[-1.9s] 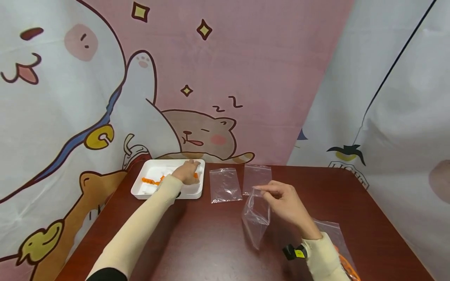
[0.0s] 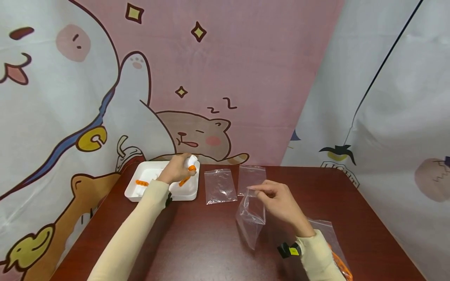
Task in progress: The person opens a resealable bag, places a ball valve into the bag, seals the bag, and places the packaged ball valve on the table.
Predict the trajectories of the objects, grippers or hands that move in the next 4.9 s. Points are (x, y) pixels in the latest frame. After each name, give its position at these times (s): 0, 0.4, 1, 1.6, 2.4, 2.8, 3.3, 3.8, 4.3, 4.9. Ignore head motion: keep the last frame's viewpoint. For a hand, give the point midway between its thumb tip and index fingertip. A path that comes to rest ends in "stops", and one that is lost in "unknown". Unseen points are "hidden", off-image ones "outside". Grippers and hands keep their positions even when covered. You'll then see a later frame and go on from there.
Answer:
clear resealable plastic bag: (251, 219) (252, 218) (251, 219) (248, 219) (246, 219) (244, 221) (244, 217) (245, 212) (246, 211) (246, 208)
white ball valve with orange handle: (191, 166) (196, 163) (205, 163) (216, 165) (240, 175) (246, 185) (247, 193) (246, 196) (245, 199) (244, 200)
left hand: (198, 165) (204, 161) (213, 162) (225, 165) (247, 175) (254, 185) (254, 194) (254, 198) (254, 201) (253, 203)

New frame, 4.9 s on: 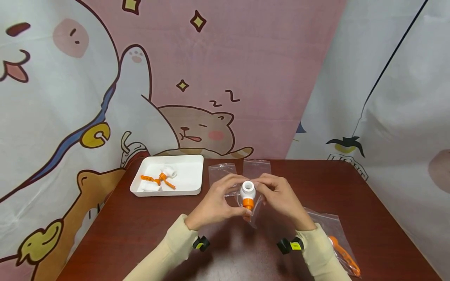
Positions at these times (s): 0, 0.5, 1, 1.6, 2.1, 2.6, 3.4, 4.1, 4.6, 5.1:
clear resealable plastic bag: (250, 204) (251, 200) (249, 201) (246, 202) (241, 203) (241, 203) (244, 198) (242, 197) (240, 206) (241, 208)
white ball valve with orange handle: (247, 196) (251, 201) (247, 205) (239, 203) (237, 205) (235, 203) (238, 203) (235, 200) (235, 208) (240, 210)
left hand: (257, 198) (248, 193) (251, 190) (244, 184) (236, 183) (233, 183) (233, 184) (237, 184) (245, 189) (245, 192)
right hand: (255, 185) (257, 183) (255, 185) (255, 195) (262, 208) (262, 201) (268, 186) (266, 185) (249, 193) (248, 193)

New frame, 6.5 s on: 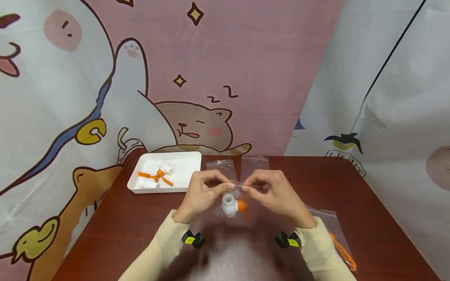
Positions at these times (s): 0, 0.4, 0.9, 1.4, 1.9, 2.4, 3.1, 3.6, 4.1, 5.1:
white ball valve with orange handle: (233, 206) (230, 206) (229, 206) (227, 204) (224, 203) (223, 202) (234, 209) (236, 211) (235, 211) (227, 206)
left hand: (238, 187) (236, 185) (234, 184) (230, 183) (227, 181) (226, 181) (241, 189) (243, 190) (241, 188) (229, 183)
right hand: (248, 191) (252, 191) (253, 190) (259, 190) (263, 190) (263, 189) (242, 192) (245, 192) (249, 192) (266, 194)

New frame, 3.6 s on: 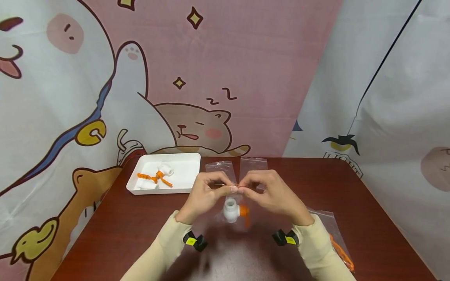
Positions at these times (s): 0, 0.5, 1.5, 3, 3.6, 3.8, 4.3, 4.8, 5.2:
clear resealable plastic bag: (236, 207) (236, 206) (233, 200) (242, 200) (261, 194) (269, 192) (282, 200) (287, 219) (284, 226)
white ball valve with orange handle: (234, 211) (234, 211) (225, 206) (237, 206) (254, 200) (262, 197) (276, 205) (281, 225) (279, 231)
left hand: (242, 190) (240, 188) (227, 183) (230, 177) (218, 176) (209, 176) (195, 186) stops
right hand: (244, 192) (248, 192) (264, 194) (249, 185) (266, 177) (275, 175) (285, 184) (289, 203) (286, 210)

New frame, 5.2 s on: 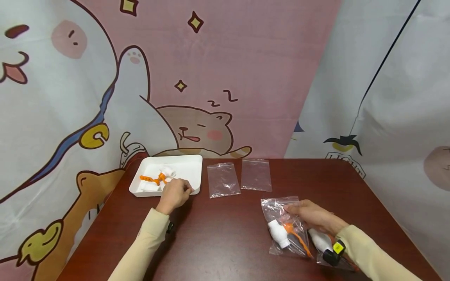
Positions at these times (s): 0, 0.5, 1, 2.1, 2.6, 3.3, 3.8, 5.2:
right hand: (288, 211) (294, 207) (294, 201) (260, 175) (255, 180) (257, 188) (261, 176) (270, 171)

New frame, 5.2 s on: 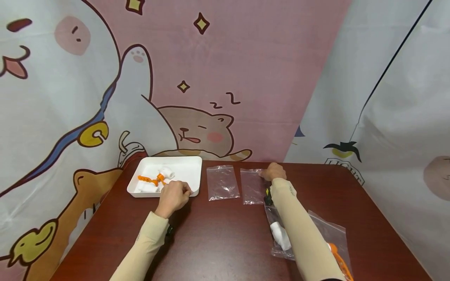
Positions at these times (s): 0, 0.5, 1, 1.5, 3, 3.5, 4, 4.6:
clear resealable plastic bag: (256, 187) (256, 187) (256, 187) (259, 182) (246, 185) (238, 202) (237, 213) (234, 209)
left hand: (196, 193) (195, 194) (195, 194) (195, 193) (209, 184) (221, 181) (232, 202) (231, 207)
right hand: (270, 175) (270, 175) (274, 173) (273, 164) (259, 167) (247, 179) (239, 189) (240, 188)

